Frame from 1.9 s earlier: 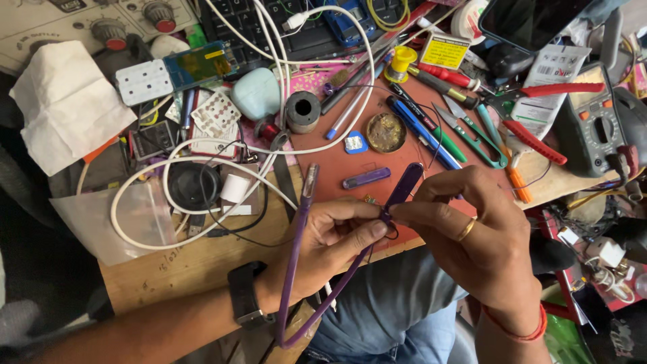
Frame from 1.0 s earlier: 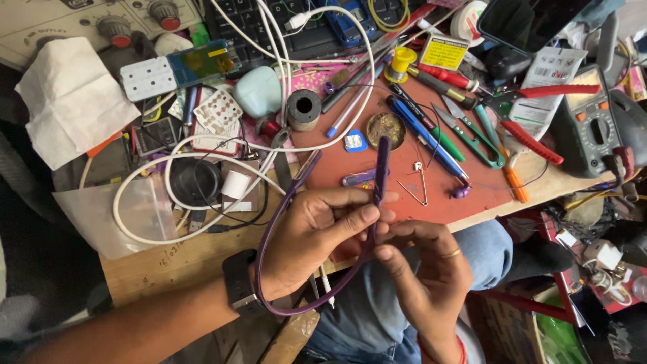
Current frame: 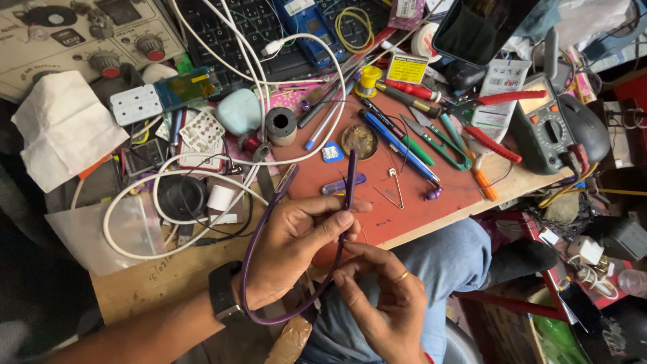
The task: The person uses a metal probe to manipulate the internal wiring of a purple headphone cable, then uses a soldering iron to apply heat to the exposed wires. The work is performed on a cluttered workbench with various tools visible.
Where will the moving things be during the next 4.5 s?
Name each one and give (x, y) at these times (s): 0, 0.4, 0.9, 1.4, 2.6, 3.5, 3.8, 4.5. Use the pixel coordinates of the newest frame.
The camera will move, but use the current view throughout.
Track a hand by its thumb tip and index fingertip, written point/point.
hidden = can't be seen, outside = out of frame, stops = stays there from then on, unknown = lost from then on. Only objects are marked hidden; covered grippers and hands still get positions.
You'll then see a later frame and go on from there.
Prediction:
purple neckband headphone: (255, 318) (252, 328) (229, 345) (199, 125) (217, 195) (217, 186) (220, 182) (221, 179)
left hand: (347, 219)/(367, 211) (352, 233)/(369, 220) (364, 271)/(382, 279) (288, 209)/(333, 274) (337, 257)/(342, 239) (318, 247)/(327, 231) (317, 246)/(327, 227) (311, 248)/(326, 219)
right hand: (339, 280)/(351, 247) (344, 288)/(355, 254) (425, 222)/(423, 204) (578, 137)/(565, 132) (373, 243)/(377, 226) (371, 220)/(344, 198) (361, 213)/(341, 193) (358, 225)/(336, 212)

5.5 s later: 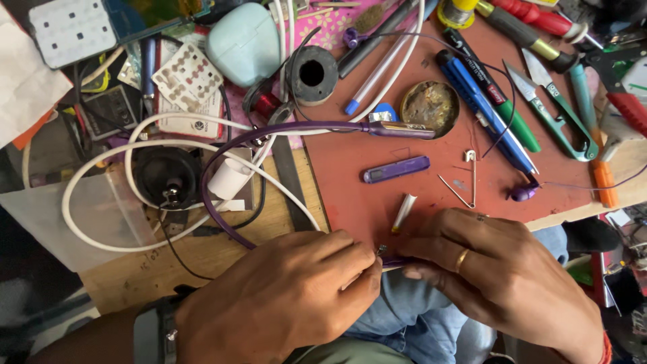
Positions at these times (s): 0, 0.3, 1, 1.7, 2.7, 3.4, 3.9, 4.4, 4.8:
purple neckband headphone: (205, 182) (203, 187) (202, 196) (192, 204) (189, 209) (196, 199) (201, 195) (209, 186) (209, 186)
left hand: (348, 298)/(363, 270) (343, 302)/(367, 267) (386, 281)/(373, 271) (379, 297)/(381, 284) (384, 309)/(384, 287) (383, 301)/(376, 285) (385, 295)/(380, 278) (389, 284)/(385, 268) (391, 284)/(389, 265)
right hand: (414, 278)/(403, 244) (408, 269)/(406, 254) (488, 159)/(485, 141) (454, 144)/(445, 98) (547, 216)/(544, 187) (414, 289)/(429, 273) (410, 276)/(412, 265) (411, 280)/(422, 262) (412, 277)/(422, 265)

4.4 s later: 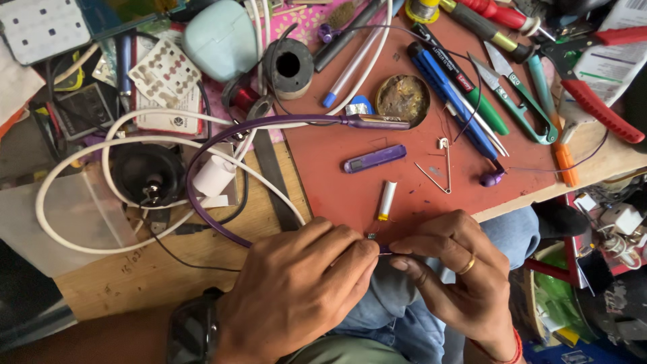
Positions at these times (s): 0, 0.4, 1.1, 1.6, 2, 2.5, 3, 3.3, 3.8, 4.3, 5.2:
left hand: (371, 262)/(367, 246) (373, 263)/(371, 244) (370, 251)/(359, 240) (368, 247)/(360, 239) (359, 266)/(368, 235) (352, 263)/(365, 234) (356, 266)/(367, 236) (359, 249)/(358, 231) (362, 240)/(355, 225) (360, 242)/(352, 230) (363, 246)/(356, 237)
right hand: (393, 261)/(402, 242) (394, 258)/(402, 245) (411, 235)/(385, 212) (405, 246)/(410, 221) (386, 260)/(393, 228) (383, 256)/(390, 231) (382, 252)/(388, 233) (390, 238)/(398, 220) (534, 226)/(529, 228) unknown

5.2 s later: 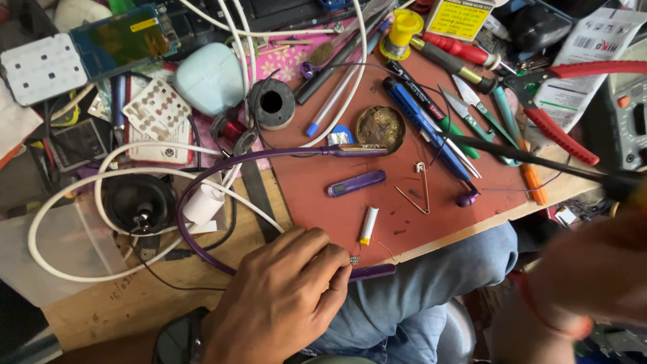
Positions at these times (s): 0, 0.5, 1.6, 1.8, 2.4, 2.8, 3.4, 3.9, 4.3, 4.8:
purple neckband headphone: (181, 207) (181, 209) (180, 208) (180, 207) (180, 207) (180, 208) (180, 212) (184, 222) (183, 227) (185, 228)
orange and yellow soldering iron: (617, 184) (527, 146) (555, 101) (547, 94) (536, 90) (555, 101) (615, 141) (612, 138) (613, 146) hidden
left hand: (344, 269)/(336, 260) (345, 269)/(339, 258) (345, 267)/(338, 256) (344, 265)/(338, 256) (345, 264)/(338, 256) (345, 266)/(339, 255) (341, 280)/(327, 278) (322, 285)/(317, 276) (312, 292)/(306, 282) outside
right hand: outside/(616, 210) (606, 175)/(569, 149) (623, 149)/(573, 105) (616, 143)/(567, 97) (596, 142)/(554, 92) (619, 161)/(571, 117) outside/(623, 171) outside/(620, 155) outside/(615, 185) (556, 223)/(534, 229)

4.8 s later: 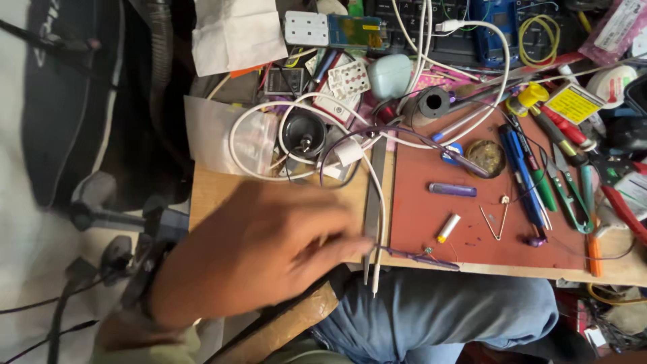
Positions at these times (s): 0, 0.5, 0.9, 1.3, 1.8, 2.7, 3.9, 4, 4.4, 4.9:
flat metal file: (373, 197) (373, 200) (369, 207) (339, 247) (433, 283) (493, 274) (501, 275) (502, 275) (508, 278) (341, 294)
left hand: (362, 246)/(350, 234) (340, 319)/(367, 304) (360, 310)/(348, 290) (327, 313)/(335, 324) (434, 344)/(425, 349) (551, 321)/(532, 323) (553, 323)/(538, 323) (553, 325)/(535, 325) (548, 332)/(521, 332) outside/(307, 362)
right hand: (608, 293)/(586, 292) (603, 322)/(582, 323) (611, 332)/(590, 333) outside outside outside outside outside outside outside

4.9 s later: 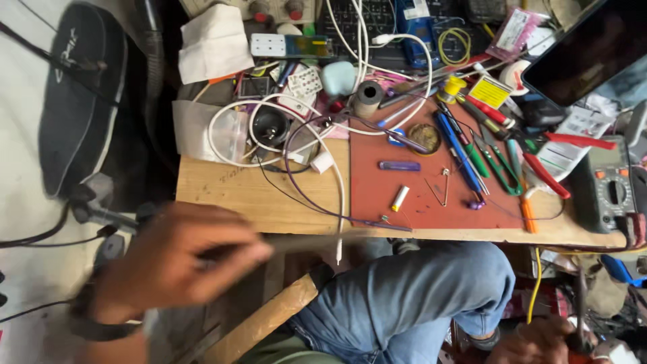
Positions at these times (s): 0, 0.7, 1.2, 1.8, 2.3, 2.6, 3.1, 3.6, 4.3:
orange and yellow soldering iron: (580, 329) (559, 172) (590, 198) (636, 242) outside (616, 301) (574, 297) (567, 291) (567, 292)
flat metal file: (298, 243) (248, 183) (273, 186) (273, 186) hidden hidden hidden hidden hidden
yellow solder spool: (451, 89) (451, 89) (459, 90) (454, 93) (483, 228) (482, 213) (475, 208) stops
left hand: (266, 256)/(252, 256) (225, 167)/(216, 156) (465, 90)/(479, 74) (500, 93)/(528, 73) (538, 212)/(572, 206) (536, 193)/(569, 191) (542, 192)/(570, 189) (530, 189)/(562, 187) (531, 189)/(563, 189)
right hand: (592, 345)/(577, 338) (555, 173)/(586, 181) (585, 199)/(603, 208) (638, 248)/(642, 250) outside (629, 309)/(626, 308) (578, 298)/(590, 308) (570, 290)/(583, 302) (571, 291)/(583, 302)

